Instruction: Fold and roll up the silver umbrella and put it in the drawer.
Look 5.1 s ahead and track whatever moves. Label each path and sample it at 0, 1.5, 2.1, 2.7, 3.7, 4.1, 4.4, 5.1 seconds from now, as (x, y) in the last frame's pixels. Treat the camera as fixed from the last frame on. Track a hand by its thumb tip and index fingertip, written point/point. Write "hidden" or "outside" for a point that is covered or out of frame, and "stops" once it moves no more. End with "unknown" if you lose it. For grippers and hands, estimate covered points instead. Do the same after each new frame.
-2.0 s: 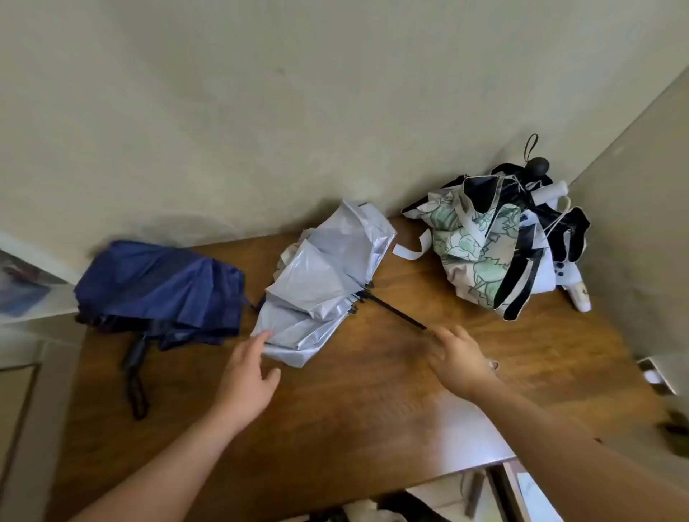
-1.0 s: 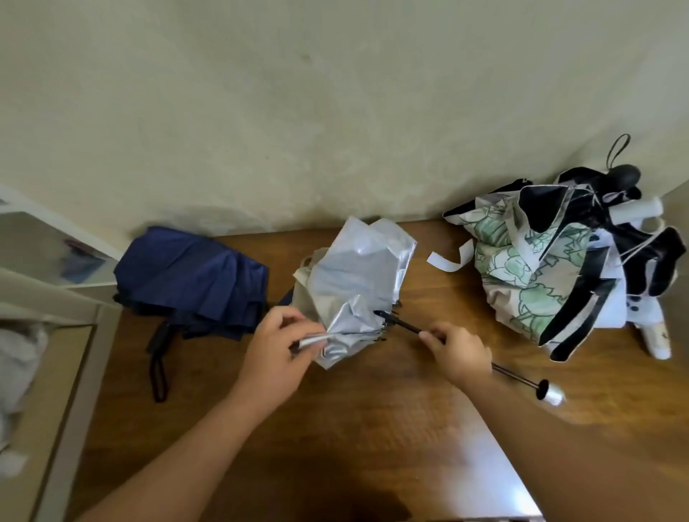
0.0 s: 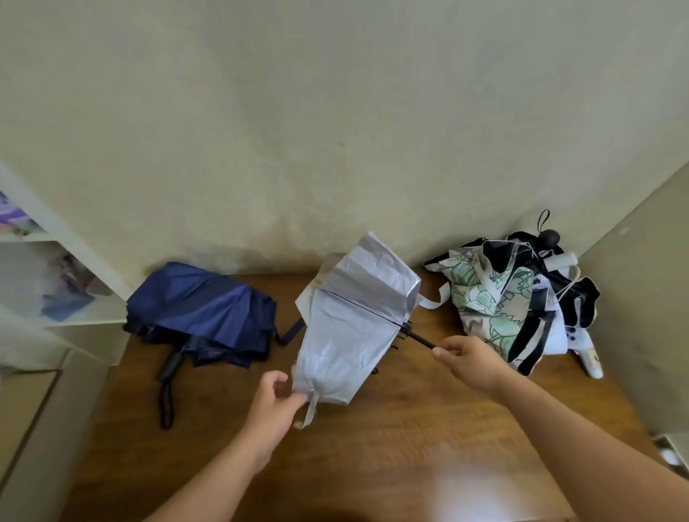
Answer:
silver folding umbrella: (358, 317) (372, 295) (363, 376) (361, 334) (361, 358) (362, 352) (362, 350) (368, 340)
left hand: (306, 393)/(290, 376) (310, 251)/(345, 275) (300, 315)/(308, 322) (341, 398)/(320, 390) (341, 433)/(339, 455) (362, 453)/(337, 461) (358, 414)/(345, 423) (349, 313)/(339, 307)
right hand: (433, 349)/(440, 364) (447, 351)/(451, 348) (430, 395)/(430, 391) (419, 363)/(418, 345) (378, 446)/(365, 430) (393, 293)/(389, 299) (393, 312)/(403, 289) (378, 371)/(380, 358)

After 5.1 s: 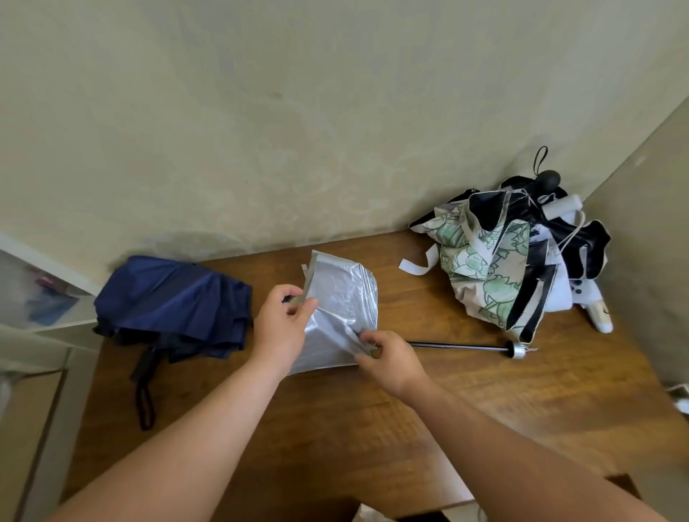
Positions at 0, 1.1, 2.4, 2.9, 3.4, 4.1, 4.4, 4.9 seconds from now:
silver folding umbrella: (339, 323) (332, 329) (336, 349) (336, 350) (337, 351) (339, 351) (337, 354) (334, 360)
left hand: (314, 296)/(302, 290) (319, 369)/(319, 347) (316, 430)/(335, 413) (320, 443)/(331, 401) (333, 458)/(341, 451) (316, 300)/(318, 279) (315, 334)/(316, 321) (324, 370)/(325, 353)
right hand: (355, 354)/(358, 338) (352, 367)/(349, 340) (365, 421)/(360, 408) (365, 423)/(355, 378) (386, 464)/(371, 439) (378, 446)/(365, 430) (378, 364)/(369, 354) (355, 363)/(354, 333)

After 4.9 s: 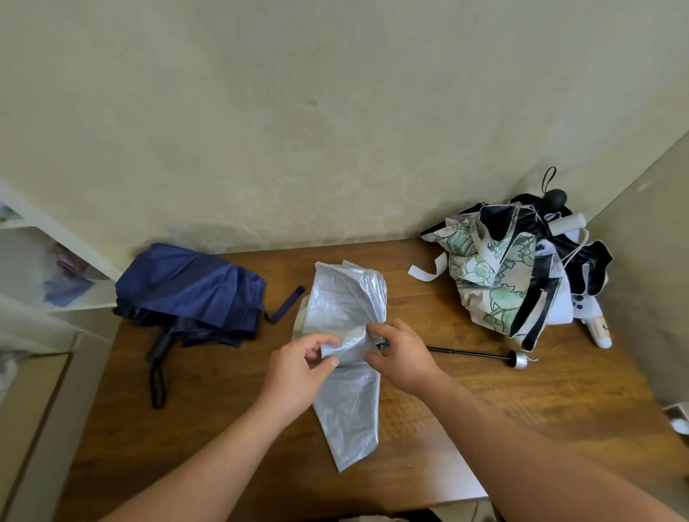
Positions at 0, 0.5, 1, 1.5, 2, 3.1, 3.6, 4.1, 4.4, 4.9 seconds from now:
left hand: (338, 357)/(341, 340) (340, 344)/(330, 309) (341, 342)/(340, 321) (341, 335)/(340, 312) (333, 334)/(334, 325) (332, 384)/(339, 367) (318, 433)/(330, 430) (347, 411)/(346, 370) (344, 425)/(341, 364) (338, 414)/(346, 382)
right hand: (366, 355)/(365, 328) (378, 349)/(362, 341) (359, 356)/(365, 354) (361, 345)/(361, 318) (359, 345)/(358, 334) (377, 376)/(367, 359) (386, 428)/(381, 419) (382, 403)/(367, 373) (372, 397)/(364, 370) (368, 426)/(364, 390)

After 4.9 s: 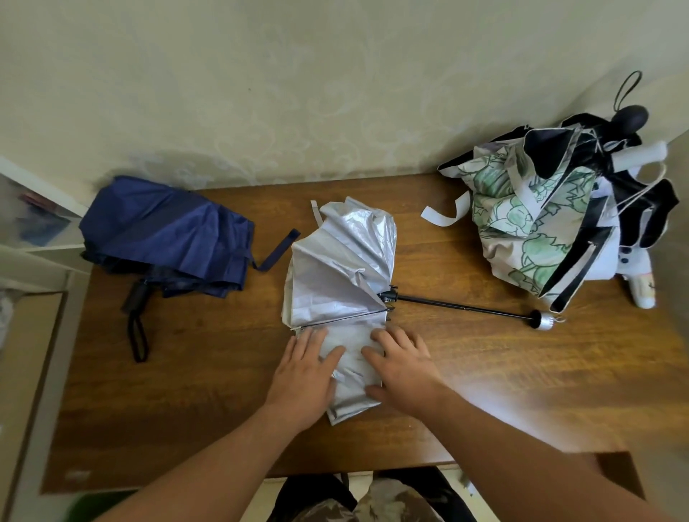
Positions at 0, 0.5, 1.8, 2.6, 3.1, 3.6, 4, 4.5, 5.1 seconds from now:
left hand: (334, 374)/(343, 340) (342, 394)/(341, 349) (311, 284)/(315, 270) (316, 300)/(320, 293) (323, 352)/(329, 349) (322, 373)/(329, 369) (334, 387)/(333, 390) (341, 407)/(339, 388) (339, 358)/(350, 340)
right hand: (367, 388)/(364, 349) (374, 413)/(370, 361) (374, 308)/(388, 294) (370, 320)/(370, 284) (383, 343)/(383, 345) (383, 373)/(376, 361) (379, 403)/(365, 373) (386, 406)/(377, 392) (366, 350)/(360, 339)

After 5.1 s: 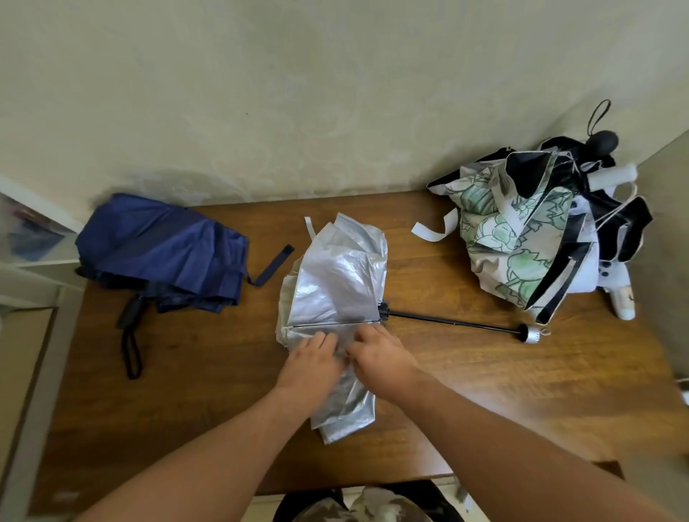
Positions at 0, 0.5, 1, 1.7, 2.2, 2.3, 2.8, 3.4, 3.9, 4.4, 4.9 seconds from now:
left hand: (333, 372)/(344, 353) (335, 426)/(336, 347) (337, 429)/(337, 349) (331, 268)/(311, 230) (313, 307)/(313, 285) (310, 317)/(311, 296) (290, 315)/(295, 305) (291, 308)/(298, 296) (299, 311)/(301, 290) (307, 310)/(309, 307) (295, 298)/(304, 292)
right hand: (360, 363)/(353, 352) (369, 384)/(362, 340) (356, 406)/(354, 353) (370, 392)/(364, 358) (371, 314)/(377, 304) (364, 314)/(373, 303) (378, 314)/(375, 321) (352, 319)/(356, 295) (380, 314)/(382, 314) (351, 318)/(357, 296) (374, 311)/(376, 320)

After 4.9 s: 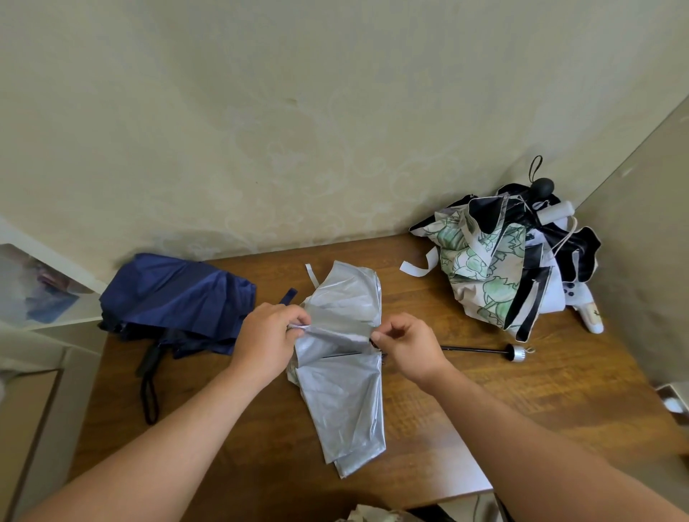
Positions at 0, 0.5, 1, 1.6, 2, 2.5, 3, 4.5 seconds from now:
silver folding umbrella: (341, 350) (342, 348) (344, 351) (350, 353) (350, 355) (349, 356) (353, 360) (357, 362)
left hand: (303, 330)/(311, 323) (312, 316)/(324, 309) (300, 336)/(311, 332) (319, 338)/(321, 335) (317, 337)/(316, 337) (324, 359)/(323, 335) (326, 391)/(331, 379) (339, 429)/(339, 397)
right hand: (372, 336)/(374, 343) (371, 350)/(365, 332) (360, 350)/(376, 353) (367, 335)/(372, 347) (372, 346)/(384, 333) (383, 347)/(379, 343) (383, 396)/(382, 360) (398, 410)/(401, 420)

